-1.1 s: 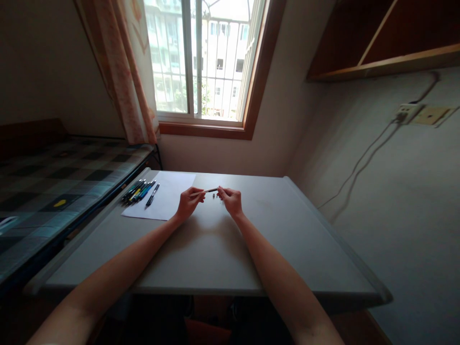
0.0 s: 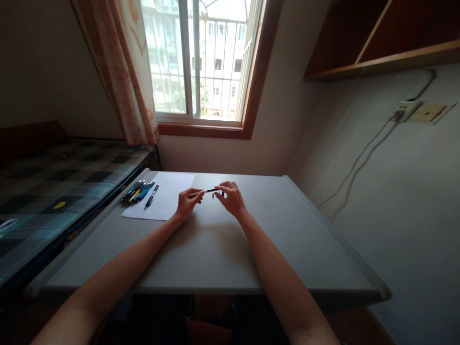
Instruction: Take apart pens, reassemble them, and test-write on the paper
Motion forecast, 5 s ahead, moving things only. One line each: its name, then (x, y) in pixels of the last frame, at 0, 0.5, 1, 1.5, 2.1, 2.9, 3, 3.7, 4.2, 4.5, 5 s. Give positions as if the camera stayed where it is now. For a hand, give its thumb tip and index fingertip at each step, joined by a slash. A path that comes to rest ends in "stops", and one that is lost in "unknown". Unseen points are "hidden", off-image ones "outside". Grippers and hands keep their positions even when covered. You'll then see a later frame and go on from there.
beige pen barrel with black clip end: (206, 192) (209, 185) (235, 186) (233, 195) stops
left hand: (205, 193)/(203, 193) (203, 193)/(195, 181) (203, 193)/(201, 190) (205, 195)/(203, 193) (204, 194)/(202, 193) (203, 194)/(202, 194) (203, 194)/(202, 193) (204, 194)/(202, 193) (202, 196)/(196, 211) (205, 203)/(196, 214) (204, 203)/(199, 215)
right hand: (216, 193)/(214, 187) (224, 188)/(221, 186) (239, 192)/(238, 193) (238, 198)/(236, 198) (236, 198)/(235, 199) (237, 199)/(237, 198) (237, 198)/(237, 198) (235, 197)/(236, 199) (244, 188)/(243, 196) (245, 189)/(243, 196) (242, 193)/(241, 197)

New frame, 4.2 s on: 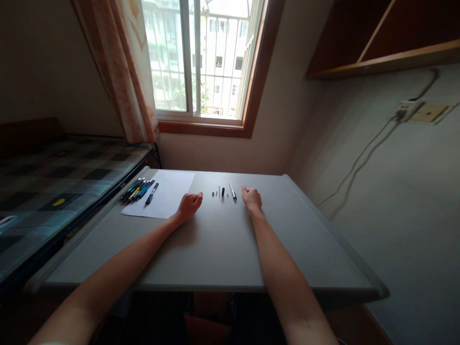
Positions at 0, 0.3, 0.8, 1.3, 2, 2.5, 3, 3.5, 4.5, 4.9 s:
beige pen barrel with black clip end: (233, 193) (233, 193) (233, 193) (233, 193) (233, 193) (233, 191) (233, 191) (233, 189) (209, 183) (210, 185)
left hand: (203, 194)/(196, 209) (206, 201)/(196, 212) (204, 201)/(199, 213) (205, 197)/(200, 209) (209, 202)/(201, 212) (209, 203)/(200, 212) (209, 203)/(201, 212) (208, 202)/(201, 212) (211, 202)/(210, 188) (212, 202)/(210, 189)
right hand: (244, 187)/(243, 195) (245, 188)/(244, 194) (242, 191)/(241, 195) (242, 193)/(240, 197) (237, 193)/(239, 195) (232, 196)/(236, 197) (234, 197)/(237, 198) (235, 194)/(237, 196) (209, 196)/(209, 198) (209, 197)/(209, 199)

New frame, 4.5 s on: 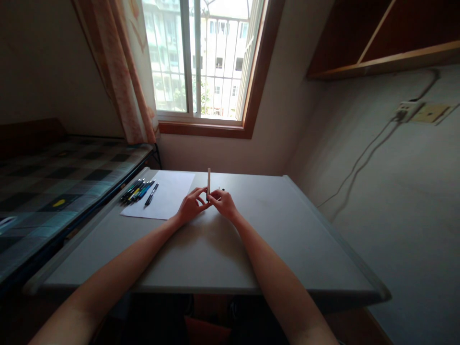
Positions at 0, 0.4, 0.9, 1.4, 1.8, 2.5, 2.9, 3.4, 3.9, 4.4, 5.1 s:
beige pen barrel with black clip end: (208, 184) (210, 186) (196, 181) (195, 183) (195, 182) (207, 188) (207, 190) (212, 191) (213, 192) (212, 193) (202, 185)
tiny pale pen part: (228, 197) (228, 197) (228, 197) (228, 197) (228, 196) (231, 186) (231, 183) (230, 184) (227, 185) hidden hidden
left hand: (210, 203)/(210, 188) (211, 203)/(210, 190) (201, 191)/(197, 186) (198, 191)/(198, 190) (198, 191)/(198, 189) (201, 195)/(205, 192) (201, 194)/(204, 195) (203, 196)/(208, 199) (204, 196)/(208, 199) (207, 200)/(209, 198) (203, 191)/(204, 190)
right hand: (208, 197)/(208, 198) (208, 198)/(209, 200) (237, 185)/(232, 180) (233, 193)/(229, 194) (230, 197)/(225, 197) (233, 187)/(232, 186) (232, 183)/(230, 182) (231, 183)/(229, 182) (227, 185)/(225, 184) (226, 184)/(227, 184) (229, 187)/(225, 184)

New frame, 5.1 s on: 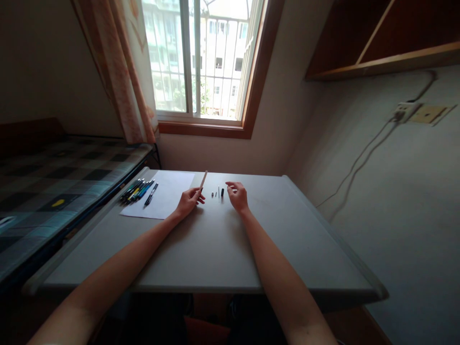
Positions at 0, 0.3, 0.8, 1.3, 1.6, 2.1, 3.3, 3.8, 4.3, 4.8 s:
beige pen barrel with black clip end: (202, 185) (195, 183) (197, 185) (200, 187) (203, 187) (207, 193) (211, 196) (210, 196) (208, 198) (206, 199)
left hand: (202, 191)/(204, 190) (196, 188)/(197, 188) (202, 192)/(199, 190) (203, 194)/(202, 192) (205, 195)/(203, 194) (205, 198)/(206, 197) (207, 201)/(208, 200) stops
right hand: (228, 187)/(225, 184) (221, 196)/(218, 191) (222, 195)/(220, 190) (226, 191)/(222, 190) (226, 189)/(225, 182) (228, 189)/(225, 187) (227, 185)/(227, 185) (228, 185)/(228, 186) (224, 187)/(224, 189) (220, 191)/(219, 191)

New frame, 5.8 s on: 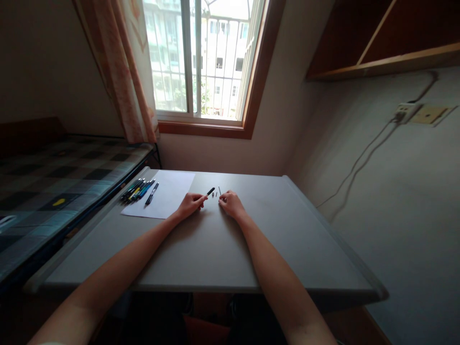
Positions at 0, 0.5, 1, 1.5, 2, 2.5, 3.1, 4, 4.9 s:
thin ink refill: (220, 193) (222, 194) (224, 192) (224, 188) (232, 181) (234, 180) (236, 179) (227, 183) (217, 185)
left hand: (208, 197)/(209, 201) (208, 197)/(208, 202) (208, 197)/(208, 201) (208, 197)/(208, 201) (208, 198)/(208, 202) (208, 198)/(208, 202) (203, 194)/(203, 192) stops
right hand: (220, 200)/(219, 199) (227, 198)/(227, 200) (228, 198)/(229, 199) (230, 194)/(229, 195) (228, 187)/(228, 188) (227, 186)/(228, 188) (231, 181)/(231, 182) (223, 185)/(222, 186) (228, 182)/(226, 183)

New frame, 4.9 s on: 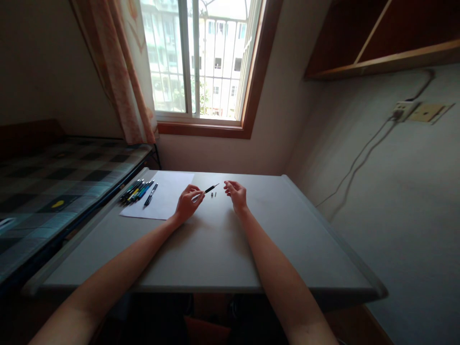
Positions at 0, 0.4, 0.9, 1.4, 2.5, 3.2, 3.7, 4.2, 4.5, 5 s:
right hand: (227, 182)/(225, 183) (220, 186)/(220, 187) (219, 187)/(219, 189) (217, 189)/(216, 190) (216, 189)/(217, 191) (214, 191)/(215, 193) (214, 191)/(215, 193) (214, 191)/(215, 193) (214, 192)/(214, 193) (216, 198)/(212, 195)

